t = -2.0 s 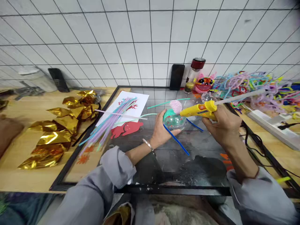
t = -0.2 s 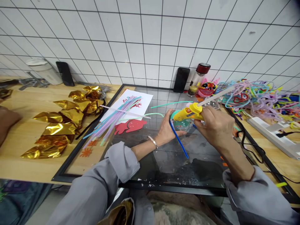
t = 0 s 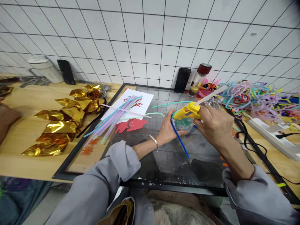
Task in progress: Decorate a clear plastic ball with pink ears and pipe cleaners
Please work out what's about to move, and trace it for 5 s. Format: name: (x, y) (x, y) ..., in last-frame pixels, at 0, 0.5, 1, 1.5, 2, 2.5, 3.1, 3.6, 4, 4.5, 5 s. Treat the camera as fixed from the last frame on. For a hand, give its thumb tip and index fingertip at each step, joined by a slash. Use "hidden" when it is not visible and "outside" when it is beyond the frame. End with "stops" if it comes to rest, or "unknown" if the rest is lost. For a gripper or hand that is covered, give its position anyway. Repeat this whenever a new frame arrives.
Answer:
yellow hot glue gun: (188, 111) (188, 110) (189, 110) (214, 111) (216, 127) (223, 129) stops
dark blue pipe cleaner: (179, 138) (180, 138) (180, 138) (179, 137) (179, 138) (178, 136) (183, 126) (185, 119) (184, 117) (181, 115) (181, 114)
right hand: (198, 115)/(197, 112) (198, 114)/(195, 110) (200, 114)/(198, 111) (210, 118)/(219, 122) (211, 130)/(217, 134) (180, 143)/(178, 135) (195, 128)/(189, 127) (198, 121)/(194, 122) (195, 118)/(191, 120) (191, 115)/(187, 116) (190, 114)/(188, 116)

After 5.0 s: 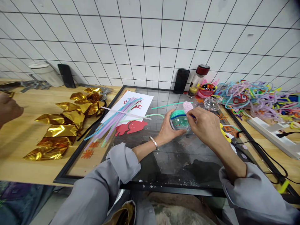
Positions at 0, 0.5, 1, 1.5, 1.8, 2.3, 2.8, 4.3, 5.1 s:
left hand: (187, 132)/(175, 109) (187, 131)/(175, 109) (187, 132)/(173, 108) (187, 131)/(174, 107) (186, 131)/(174, 107) (186, 131)/(174, 107) (185, 131)/(174, 107) (181, 129)/(170, 108) (180, 128)/(168, 109)
right hand: (189, 115)/(187, 117) (189, 115)/(188, 117) (188, 114)/(187, 117) (188, 115)/(187, 117) (190, 114)/(185, 113) (191, 116)/(183, 115) (191, 116)/(187, 117) (196, 121)/(192, 123) (196, 122)/(192, 124)

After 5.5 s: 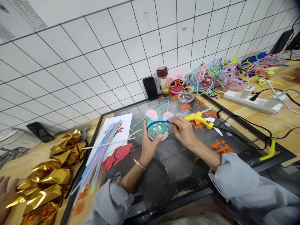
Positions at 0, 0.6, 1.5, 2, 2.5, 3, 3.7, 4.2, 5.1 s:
left hand: (161, 134)/(145, 121) (161, 134)/(145, 121) (161, 134)/(145, 120) (162, 134)/(145, 120) (162, 135)/(146, 121) (163, 136)/(147, 122) (164, 138)/(149, 121) (146, 130)/(150, 122) (148, 130)/(150, 122)
right hand: (173, 123)/(168, 124) (171, 126)/(167, 126) (169, 127)/(168, 127) (169, 128)/(169, 127) (174, 133)/(168, 125) stops

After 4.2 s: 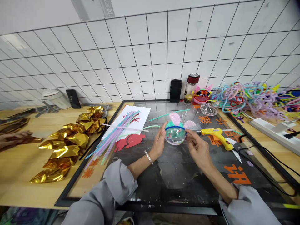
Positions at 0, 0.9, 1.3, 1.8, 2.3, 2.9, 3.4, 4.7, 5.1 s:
left hand: (164, 129)/(167, 122) (165, 129)/(168, 122) (165, 130)/(168, 122) (166, 131)/(167, 125) (165, 131)/(167, 133) (165, 131)/(168, 129) stops

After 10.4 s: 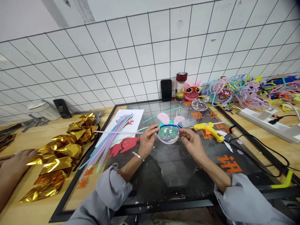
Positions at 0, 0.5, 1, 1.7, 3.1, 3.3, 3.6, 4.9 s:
right hand: (182, 138)/(178, 132) (183, 139)/(177, 131) (183, 139)/(177, 132) (184, 139)/(178, 133) (183, 138)/(178, 126) (183, 138)/(178, 126) (183, 138)/(176, 126) (181, 138)/(175, 126)

